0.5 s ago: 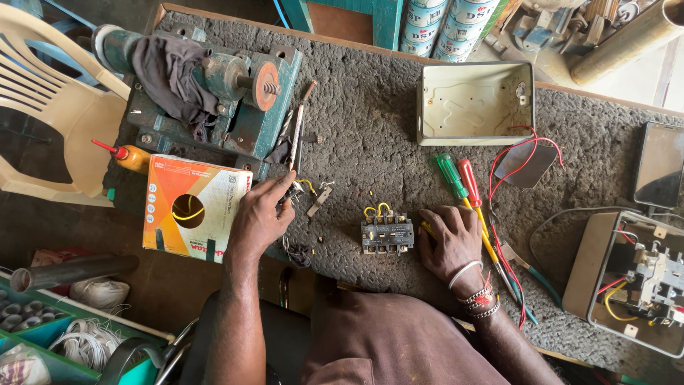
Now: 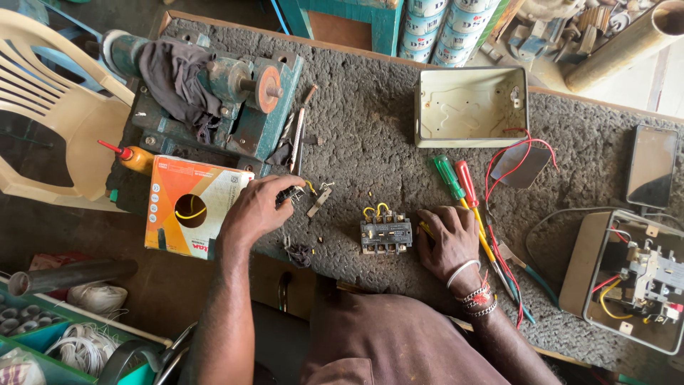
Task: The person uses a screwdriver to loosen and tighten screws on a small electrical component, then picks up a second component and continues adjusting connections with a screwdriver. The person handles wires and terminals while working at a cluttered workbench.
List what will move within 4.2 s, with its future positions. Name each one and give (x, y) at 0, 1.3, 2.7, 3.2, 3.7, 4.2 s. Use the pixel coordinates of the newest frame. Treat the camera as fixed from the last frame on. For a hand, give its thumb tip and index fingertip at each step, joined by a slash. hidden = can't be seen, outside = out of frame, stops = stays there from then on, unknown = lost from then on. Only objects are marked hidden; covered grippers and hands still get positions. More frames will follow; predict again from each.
black relay with red button and attached wires: (287, 195) (412, 276) (417, 299) (409, 294) (402, 293) (404, 285)
left hand: (290, 199)/(301, 176) (406, 308)/(395, 243) (411, 327)/(411, 269) (410, 314)/(403, 268) (403, 308)/(397, 275) (397, 295)/(396, 270)
right hand: (421, 232)/(421, 210) (434, 304)/(429, 269) (438, 308)/(428, 294) (438, 310)/(424, 283) (434, 272)/(440, 261) (406, 299)/(409, 269)

